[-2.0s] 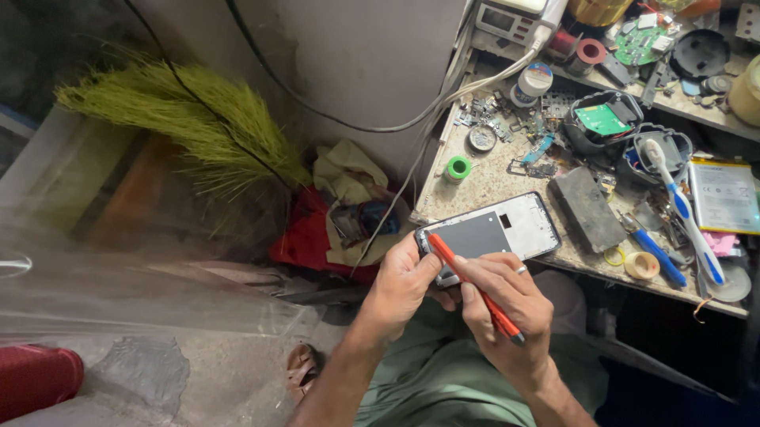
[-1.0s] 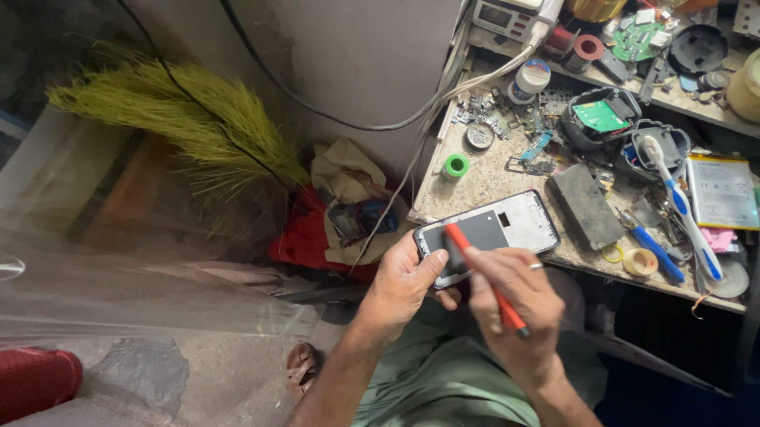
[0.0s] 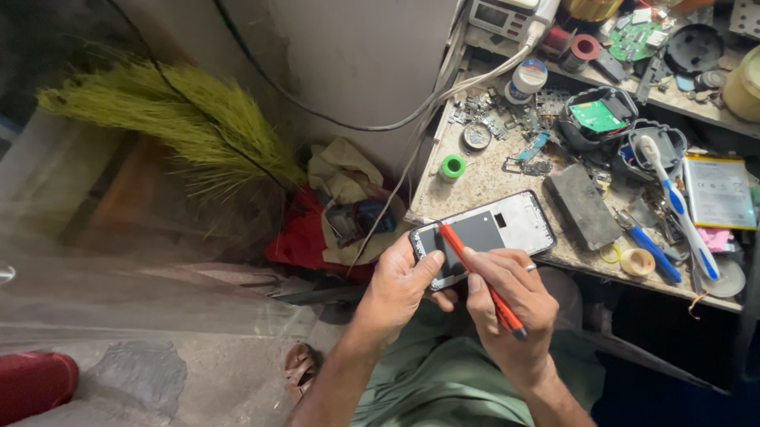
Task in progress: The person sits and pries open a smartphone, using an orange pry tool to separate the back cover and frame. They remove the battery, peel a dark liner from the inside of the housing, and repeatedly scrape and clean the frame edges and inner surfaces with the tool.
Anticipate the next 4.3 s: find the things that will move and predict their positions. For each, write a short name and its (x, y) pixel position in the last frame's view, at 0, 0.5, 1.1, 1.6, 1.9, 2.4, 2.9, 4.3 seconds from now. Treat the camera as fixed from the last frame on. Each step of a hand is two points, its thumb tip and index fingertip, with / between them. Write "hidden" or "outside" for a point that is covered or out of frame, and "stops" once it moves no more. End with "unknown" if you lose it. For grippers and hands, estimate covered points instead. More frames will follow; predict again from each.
right hand: (477, 275)/(471, 252) (484, 272)/(479, 250) (482, 274)/(477, 251) (485, 271)/(480, 250) (475, 275)/(471, 254) (473, 277)/(468, 256) (483, 272)/(480, 250) (461, 281)/(454, 260)

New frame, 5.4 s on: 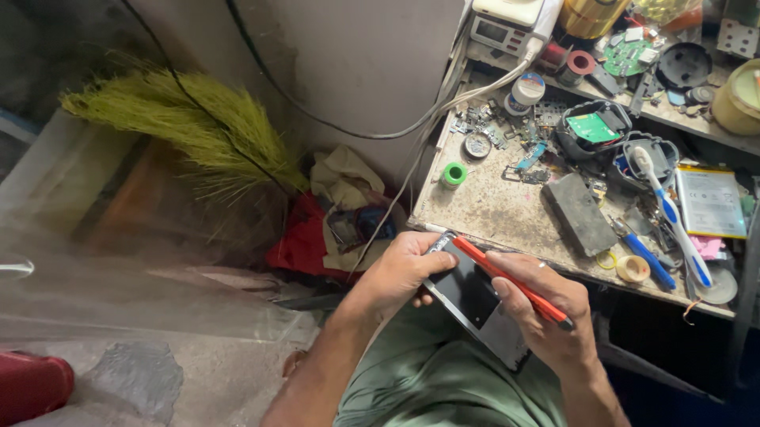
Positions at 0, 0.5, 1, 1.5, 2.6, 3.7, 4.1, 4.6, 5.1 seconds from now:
orange pry tool: (512, 281) (509, 283) (505, 286) (504, 284) (505, 282) (494, 293) (502, 284) (499, 290) (496, 295)
left hand: (453, 256)/(464, 262) (456, 259)/(466, 263) (459, 265)/(465, 267) (459, 264)/(467, 265) (458, 263)/(463, 266) (456, 263)/(462, 268) (457, 264)/(462, 267) (459, 265)/(464, 268) (457, 273)/(462, 270)
right hand: (500, 285)/(496, 259) (494, 287)/(489, 260) (492, 290)/(486, 265) (492, 288)/(486, 264) (489, 281)/(487, 261) (482, 287)/(479, 267) (484, 285)/(482, 263) (486, 286)/(484, 266) (482, 293)/(478, 271)

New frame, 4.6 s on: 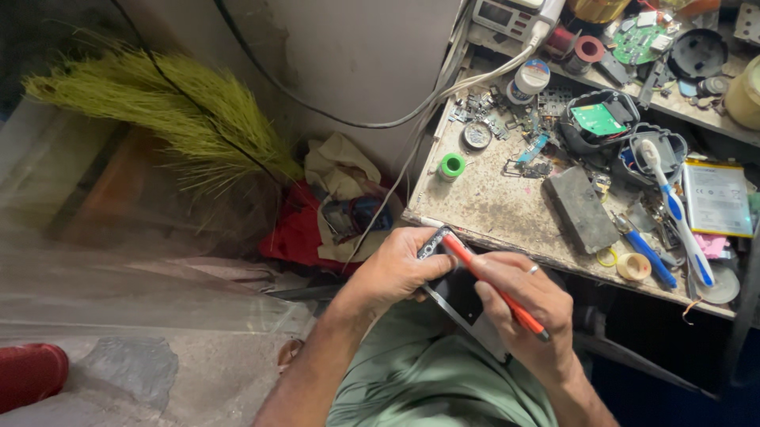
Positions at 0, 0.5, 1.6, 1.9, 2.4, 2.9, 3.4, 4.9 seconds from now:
silver and black smartphone frame: (465, 297) (466, 297) (463, 297) (463, 297) (465, 292) (465, 288) (482, 274) (488, 249)
orange pry tool: (495, 286) (493, 291) (490, 291) (491, 291) (497, 282) (490, 286) (541, 299) (504, 283)
left hand: (455, 260)/(460, 262) (453, 268)/(458, 265) (454, 268)/(458, 265) (453, 269)/(458, 264) (454, 267)/(459, 260) (453, 265)/(458, 260) (452, 254)/(456, 250) (442, 245)/(452, 240)
right hand: (482, 282)/(480, 261) (478, 289)/(474, 266) (479, 285)/(474, 264) (478, 285)/(474, 263) (483, 275)/(482, 255) (476, 277)/(476, 254) (523, 288)/(523, 260) (496, 271)/(497, 252)

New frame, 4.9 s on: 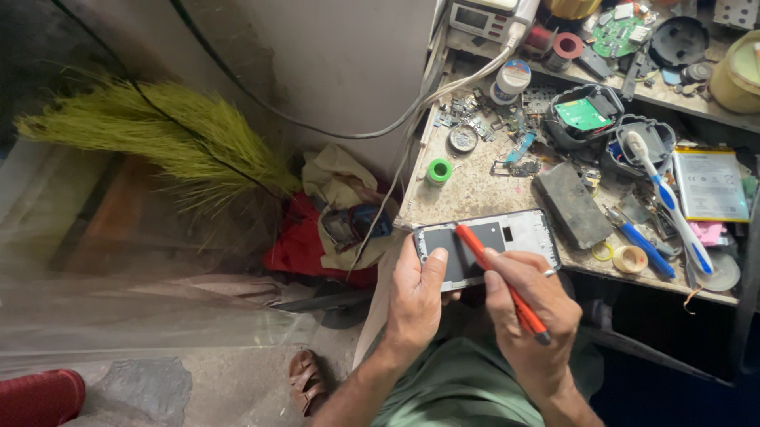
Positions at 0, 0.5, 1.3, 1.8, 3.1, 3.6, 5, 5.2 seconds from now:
silver and black smartphone frame: (486, 249) (485, 245) (487, 244) (487, 243) (488, 242) (489, 246) (484, 259) (483, 299)
orange pry tool: (502, 283) (471, 290) (473, 289) (484, 291) (476, 291) (473, 295) (610, 281) (577, 267)
left hand: (439, 248)/(449, 242) (437, 248)/(445, 235) (439, 249)/(446, 231) (440, 249)/(449, 239) (441, 248)/(447, 238) (442, 247)/(447, 237) (427, 270)/(435, 252) (443, 327)/(442, 292)
right hand: (493, 272)/(493, 252) (465, 280)/(466, 258) (468, 289)/(465, 264) (478, 285)/(476, 262) (468, 289)/(466, 265) (475, 289)/(472, 266) (601, 286)/(602, 257) (556, 270)/(569, 242)

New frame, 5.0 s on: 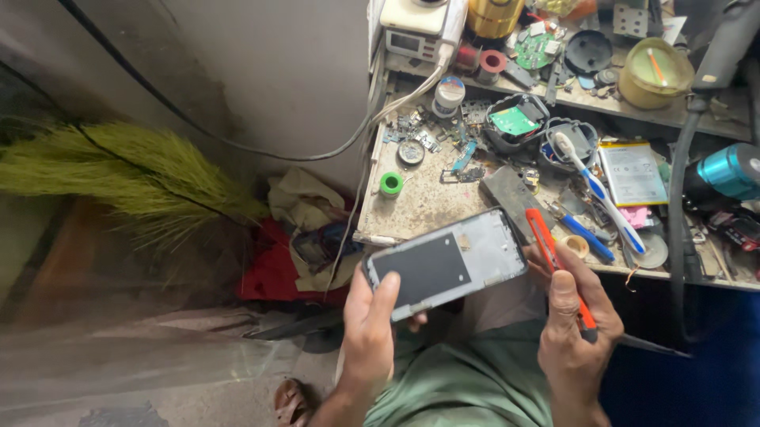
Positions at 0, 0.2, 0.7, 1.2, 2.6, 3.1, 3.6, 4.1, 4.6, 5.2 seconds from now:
silver and black smartphone frame: (446, 263) (450, 302) (449, 296) (459, 302) (463, 305) (462, 304) stops
orange pry tool: (560, 270) (531, 261) (528, 271) (494, 294) (488, 293) (485, 294) (467, 302) (472, 299) (483, 292) (456, 300)
left hand: (394, 280)/(401, 262) (416, 334)/(413, 300) (444, 292)/(446, 282) (445, 280)/(449, 263) (450, 279)/(449, 265) (447, 279)/(447, 266) (446, 278)/(446, 269) (448, 281)/(446, 268) (447, 280)/(446, 264) (441, 281)/(442, 262)
right hand: (553, 276)/(552, 249) (513, 266)/(522, 238) (511, 266)/(508, 246) (481, 294)/(483, 264) (468, 293)/(470, 266) (472, 294)/(472, 265) (460, 297)/(459, 271) (461, 294)/(461, 268) (459, 291)/(458, 266) (444, 301)/(440, 274)

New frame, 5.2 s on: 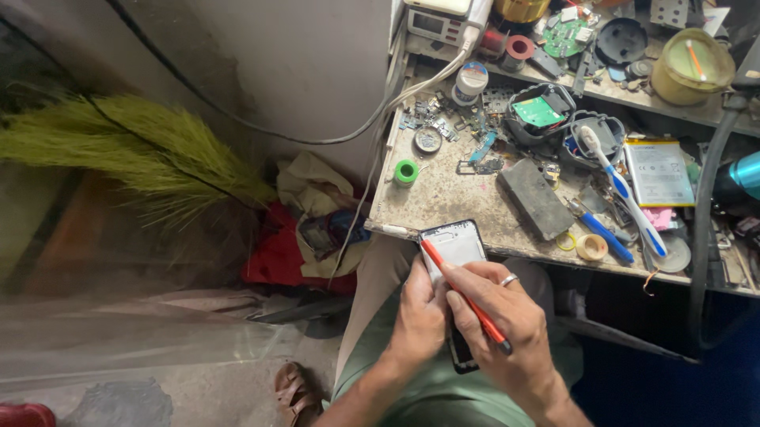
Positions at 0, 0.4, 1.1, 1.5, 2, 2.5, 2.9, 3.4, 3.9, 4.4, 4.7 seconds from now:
silver and black smartphone frame: (464, 297) (460, 298) (451, 297) (458, 322) (465, 355) (462, 363) (467, 380) (474, 382) (464, 384) stops
orange pry tool: (465, 294) (478, 283) (485, 268) (540, 263) (523, 283) (512, 292) (496, 296) (494, 295) (487, 297) stops
left hand: (449, 274)/(451, 255) (450, 268)/(453, 252) (443, 269)/(451, 249) (452, 293)/(464, 271) (443, 284)/(435, 281) (437, 306)/(427, 308) (426, 327)/(414, 326) (386, 326)/(368, 321) (440, 323)/(431, 312) (432, 328)/(428, 317) (431, 326)/(427, 318)
right hand: (453, 294)/(451, 267) (466, 287)/(460, 261) (478, 275)/(467, 250) (525, 274)/(526, 240) (497, 289)/(498, 264) (489, 301)/(487, 280) (479, 306)/(473, 289) (480, 304)/(475, 289) (471, 306)/(464, 291) stops

